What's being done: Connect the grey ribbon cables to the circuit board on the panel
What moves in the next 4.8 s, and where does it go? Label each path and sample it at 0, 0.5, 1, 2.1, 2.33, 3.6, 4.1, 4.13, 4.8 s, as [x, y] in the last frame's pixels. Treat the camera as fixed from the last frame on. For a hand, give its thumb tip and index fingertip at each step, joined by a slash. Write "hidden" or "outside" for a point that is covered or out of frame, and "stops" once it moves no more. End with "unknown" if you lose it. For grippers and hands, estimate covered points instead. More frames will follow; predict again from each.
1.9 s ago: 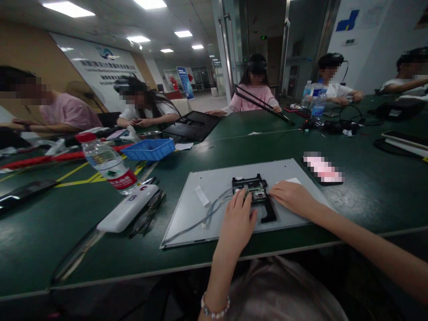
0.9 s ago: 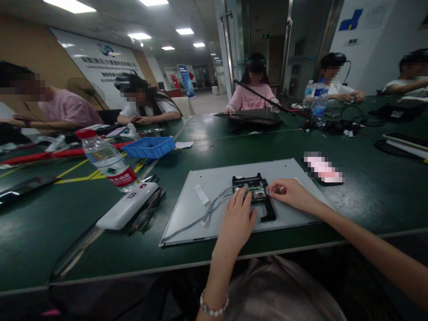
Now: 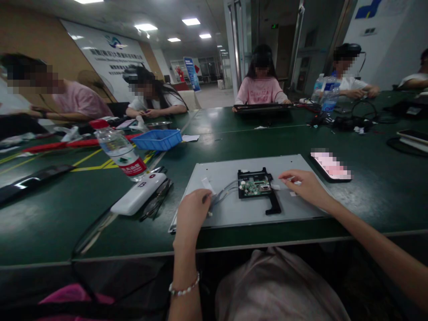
long white tape strip: [208, 186] [208, 186] [218, 196] [220, 197] [218, 196] [217, 189] [214, 184] stops
left hand: [210, 196]/[213, 194] [209, 194]/[212, 194] [227, 205]/[228, 201] [217, 202]/[216, 191] [219, 198]/[215, 190] [213, 190]/[220, 184] [248, 195]/[248, 180] [252, 197]/[251, 181] [255, 201]/[254, 184]
right hand: [285, 182]/[279, 179] [286, 181]/[280, 180] [261, 200]/[251, 196] [230, 218]/[218, 205] [230, 220]/[218, 203] [292, 178]/[284, 175] [278, 168]/[272, 163] [274, 168]/[268, 162] [252, 164]/[247, 165]

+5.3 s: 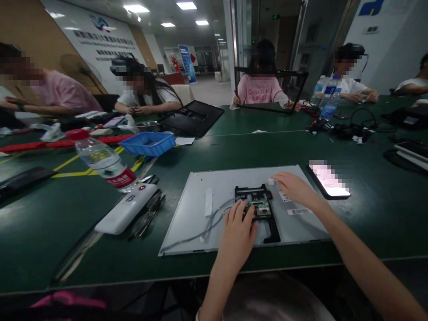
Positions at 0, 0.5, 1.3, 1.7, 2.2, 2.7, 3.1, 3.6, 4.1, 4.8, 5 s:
small white tape piece: [271, 182] [273, 184] [254, 188] hidden hidden hidden hidden hidden hidden hidden hidden
left hand: [253, 223]/[256, 208] [258, 227]/[261, 212] [253, 223]/[252, 209] [254, 222]/[252, 208] [254, 219]/[252, 206] [247, 228]/[251, 188] [211, 188]/[210, 171] [246, 228]/[252, 188] [244, 225]/[251, 186] [245, 226]/[247, 183] [244, 225]/[246, 183]
right hand: [279, 183]/[269, 179] [275, 187]/[271, 182] [254, 188]/[251, 188] [250, 192]/[246, 193] [256, 184]/[251, 184] [269, 178]/[263, 177] [270, 178]/[264, 178] [267, 180]/[262, 179] [252, 186]/[247, 186] [251, 190]/[245, 187] [264, 186]/[257, 182]

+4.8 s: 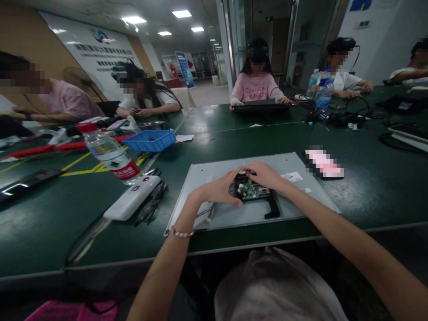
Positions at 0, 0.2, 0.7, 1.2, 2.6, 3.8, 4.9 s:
long white tape strip: hidden hidden hidden hidden [211, 188] [218, 203] [217, 204]
small white tape piece: hidden hidden [281, 177] [279, 182] [274, 190] stops
left hand: [241, 205]/[242, 167] [241, 204]/[242, 167] [241, 204]/[243, 169] [245, 202]/[246, 167] [224, 188]/[225, 178] [219, 204]/[219, 197] [218, 205]/[216, 197]
right hand: [248, 174]/[242, 173] [259, 170]/[253, 167] [286, 177]/[282, 175] [282, 180]/[277, 179] [283, 176]/[277, 176] [294, 190]/[289, 187] [228, 218]/[223, 214]

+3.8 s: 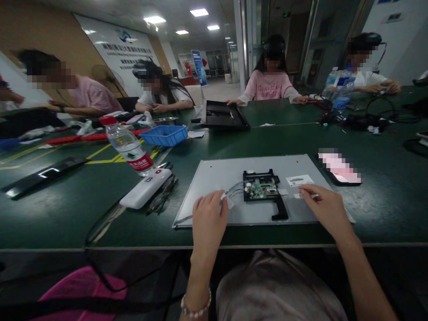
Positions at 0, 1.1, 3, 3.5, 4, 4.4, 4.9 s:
long white tape strip: [227, 200] [226, 201] [219, 187] [219, 181] hidden hidden hidden
left hand: [227, 200]/[227, 194] [225, 201]/[224, 193] [226, 197]/[233, 194] [223, 192]/[227, 190] [230, 183]/[234, 177] [251, 173]/[253, 173] [251, 163]/[252, 166]
right hand: [304, 193]/[298, 190] [235, 215]/[230, 211] unknown

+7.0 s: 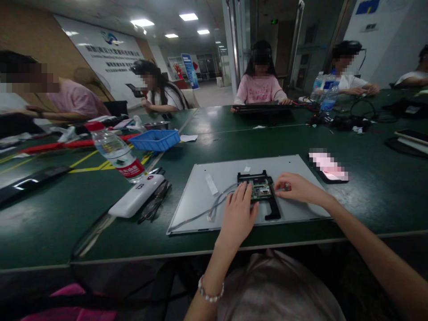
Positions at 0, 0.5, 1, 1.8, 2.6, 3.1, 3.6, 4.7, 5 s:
small white tape piece: [276, 192] [282, 181] hidden hidden [267, 168] [267, 170] [259, 171] [255, 172] [255, 172]
left hand: [256, 203]/[254, 185] [256, 203]/[253, 186] [255, 203]/[253, 187] [254, 204]/[252, 187] [255, 203]/[253, 185] [233, 169]/[231, 156] [246, 198]/[249, 169] [246, 198]/[247, 171] [245, 198]/[245, 170]
right hand: [278, 193]/[275, 192] [288, 182]/[285, 182] [243, 174]/[245, 170] [249, 168]/[248, 171] [271, 169]/[266, 168] [270, 169]/[268, 171] [261, 171]/[257, 172] [264, 161]/[261, 162] [277, 165]/[273, 166]

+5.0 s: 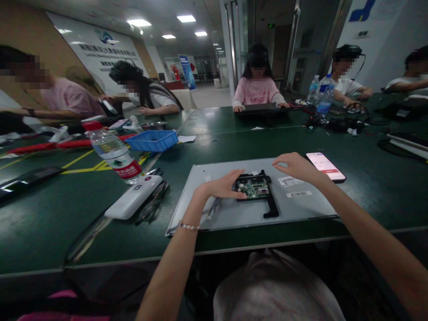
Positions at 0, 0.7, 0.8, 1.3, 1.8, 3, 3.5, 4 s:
long white tape strip: [207, 177] [207, 177] [207, 177] [207, 177] [207, 177] hidden [211, 186] [216, 192]
left hand: [246, 198]/[245, 171] [246, 198]/[245, 170] [246, 198]/[245, 170] [250, 193]/[249, 162] [268, 195]/[277, 191] [250, 182]/[255, 173] [215, 197]/[214, 192] [216, 204]/[220, 208]
right hand: [276, 165]/[272, 166] [294, 181]/[288, 178] [294, 181]/[290, 179] [280, 185]/[278, 184] [276, 189]/[273, 188] [279, 184]/[275, 185] [280, 183]/[276, 185] [277, 182]/[271, 183]

